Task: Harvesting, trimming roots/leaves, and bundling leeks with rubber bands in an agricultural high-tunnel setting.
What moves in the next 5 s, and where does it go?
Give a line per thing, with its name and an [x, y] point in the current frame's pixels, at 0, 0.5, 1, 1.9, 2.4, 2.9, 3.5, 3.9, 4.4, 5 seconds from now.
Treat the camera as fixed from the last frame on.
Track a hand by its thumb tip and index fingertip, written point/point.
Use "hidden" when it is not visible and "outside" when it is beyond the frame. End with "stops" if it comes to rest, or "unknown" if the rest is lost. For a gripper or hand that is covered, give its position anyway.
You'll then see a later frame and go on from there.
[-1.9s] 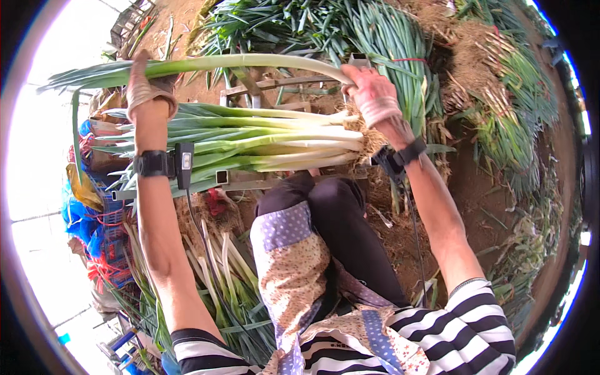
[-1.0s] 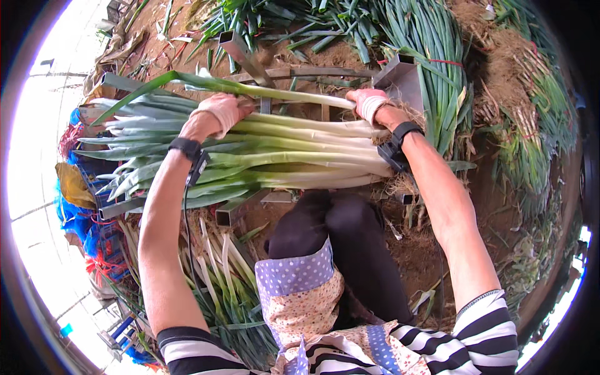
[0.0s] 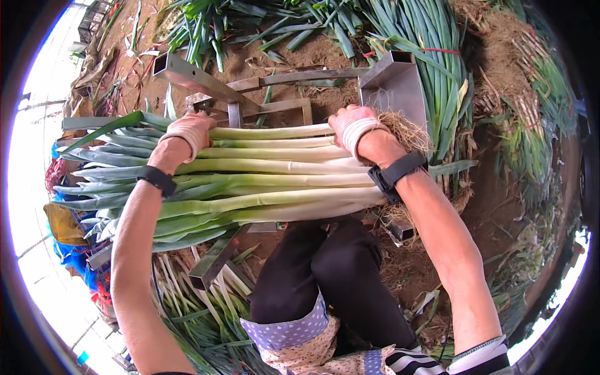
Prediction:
long peeled leek: [230, 134] [231, 136] [214, 129] [198, 128] hidden hidden [198, 134] [196, 141] [226, 129] [217, 130]
left hand: [209, 138]/[208, 126] [213, 132]/[216, 124] [205, 108]/[196, 111] [183, 108]/[182, 111] [180, 96]/[178, 99] [153, 118]/[152, 120] [110, 150]/[113, 153] [76, 150]/[76, 148] [204, 136]/[204, 120] [191, 154]/[193, 143]
right hand: [343, 133]/[343, 128] [341, 136]/[341, 129] [342, 139]/[340, 126] [345, 141]/[341, 130] [320, 139]/[322, 135] [320, 143]/[319, 136] [346, 142]/[340, 127] [329, 144]/[324, 132] [343, 136]/[340, 124] [340, 140]/[338, 125]

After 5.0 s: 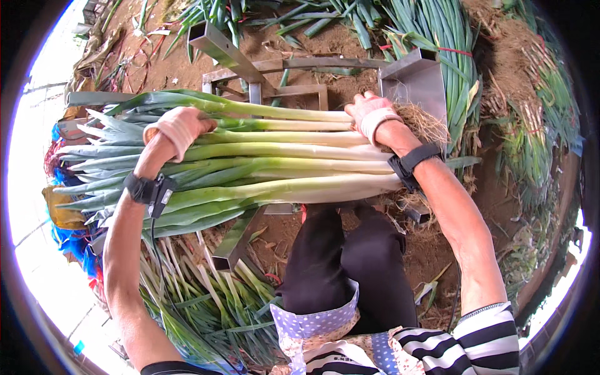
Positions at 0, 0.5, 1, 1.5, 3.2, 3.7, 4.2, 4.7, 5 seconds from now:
long peeled leek: [234, 109] [244, 113] [240, 108] [242, 101] [240, 99] [247, 100] stops
pale strip of leek skin: hidden hidden hidden hidden hidden [347, 85] [499, 125] hidden hidden
left hand: [206, 133]/[208, 122] [208, 113]/[207, 108] [212, 114]/[212, 104] [213, 108]/[228, 85] [219, 108]/[230, 90] [215, 107]/[228, 93] [213, 103]/[225, 93] [213, 109]/[217, 96] [218, 113]/[227, 96]
right hand: [355, 126]/[353, 112] [357, 124]/[355, 113] [356, 124]/[355, 108] [361, 107]/[359, 103] [306, 109]/[304, 96] [362, 105]/[366, 95] [510, 136]/[514, 124] [391, 116]/[384, 108] [381, 114]/[374, 108]

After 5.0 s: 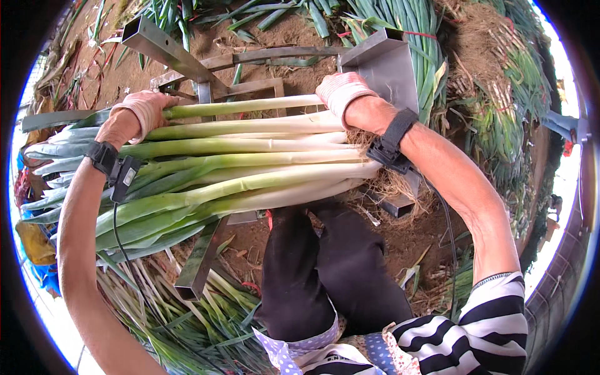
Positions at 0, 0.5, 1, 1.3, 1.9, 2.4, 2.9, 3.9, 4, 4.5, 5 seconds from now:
long peeled leek: [197, 110] [199, 117] [201, 114] [187, 114] [236, 121] stops
slender leafy leek: hidden hidden hidden hidden hidden hidden hidden [450, 165] [465, 177] [525, 262] [511, 239]
left hand: [165, 123]/[174, 104] [158, 128]/[175, 108] [164, 120]/[170, 106] [153, 115]/[159, 87] unknown
right hand: [340, 105]/[332, 100] [335, 107]/[330, 104] [329, 115]/[326, 112] [321, 105]/[318, 100] [402, 220]/[404, 209] [380, 187]/[389, 182] [377, 186]/[384, 181] [455, 223]/[443, 215] [473, 247]/[463, 234] [484, 347]/[478, 340] [463, 329]/[451, 310]

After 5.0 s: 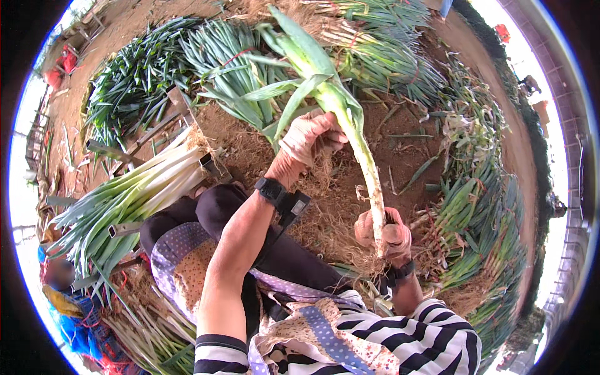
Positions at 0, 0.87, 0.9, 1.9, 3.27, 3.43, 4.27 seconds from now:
slender leafy leek: [336, 105] [296, 68] [299, 68] [261, 108] [240, 100] [228, 104] [233, 106]
long outer leek leaf: hidden hidden hidden [286, 104] [272, 137] [296, 146] [394, 241]
left hand: [330, 115]/[341, 117] [316, 128]/[317, 139] [315, 141]/[314, 148] [231, 95]/[270, 92] [233, 87]/[239, 87] [212, 91]/[218, 92] [209, 82]/[210, 83]
right hand: [391, 234]/[366, 224] [334, 165]/[331, 164] [332, 162]/[328, 161] [313, 122]/[306, 118] [284, 127]/[279, 127] [306, 156]/[300, 156] [399, 261]/[406, 251]

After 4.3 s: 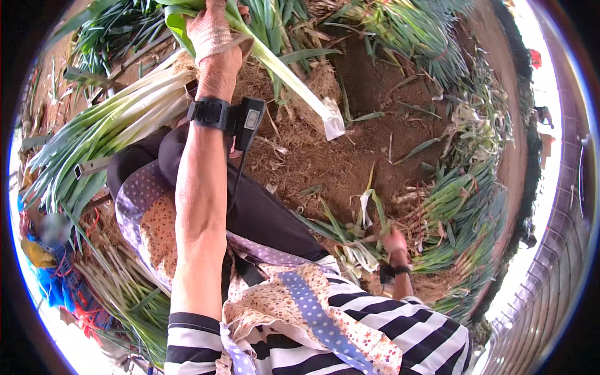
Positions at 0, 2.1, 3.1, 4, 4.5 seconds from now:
slender leafy leek: [239, 26] [270, 38] [91, 47] [145, 323] [140, 338]
left hand: outside [226, 5]/[292, 18] [83, 25]/[108, 8] [145, 328]/[144, 326] [106, 301]/[109, 296]
right hand: [379, 233]/[388, 225] [300, 100]/[296, 101] [355, 200]/[360, 197] [353, 186]/[357, 183] [341, 187]/[345, 185]

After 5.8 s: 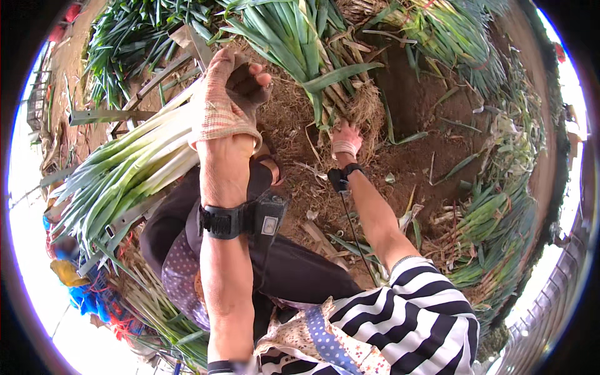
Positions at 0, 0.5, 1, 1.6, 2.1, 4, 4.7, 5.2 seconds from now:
thick broad-leaved leek: hidden hidden [315, 72] [306, 73] [433, 142] [371, 115] [320, 101] [286, 90]
folded outer leek leaf: hidden hidden hidden hidden [425, 101] [397, 118] [385, 126] [409, 221]
left hand: [223, 56]/[234, 62] [242, 55]/[255, 62] [271, 44]/[284, 48] [266, 49]/[271, 56] [394, 93]/[404, 109] [341, 56]/[357, 67] [233, 37]/[311, 37] [169, 66]/[251, 42]
right hand: [334, 131]/[344, 122] [333, 138]/[345, 131] [321, 138]/[332, 137] [350, 143]/[346, 152] [468, 281]/[473, 254] [417, 235]/[401, 213] [392, 149]/[379, 137] [397, 242]/[406, 228]

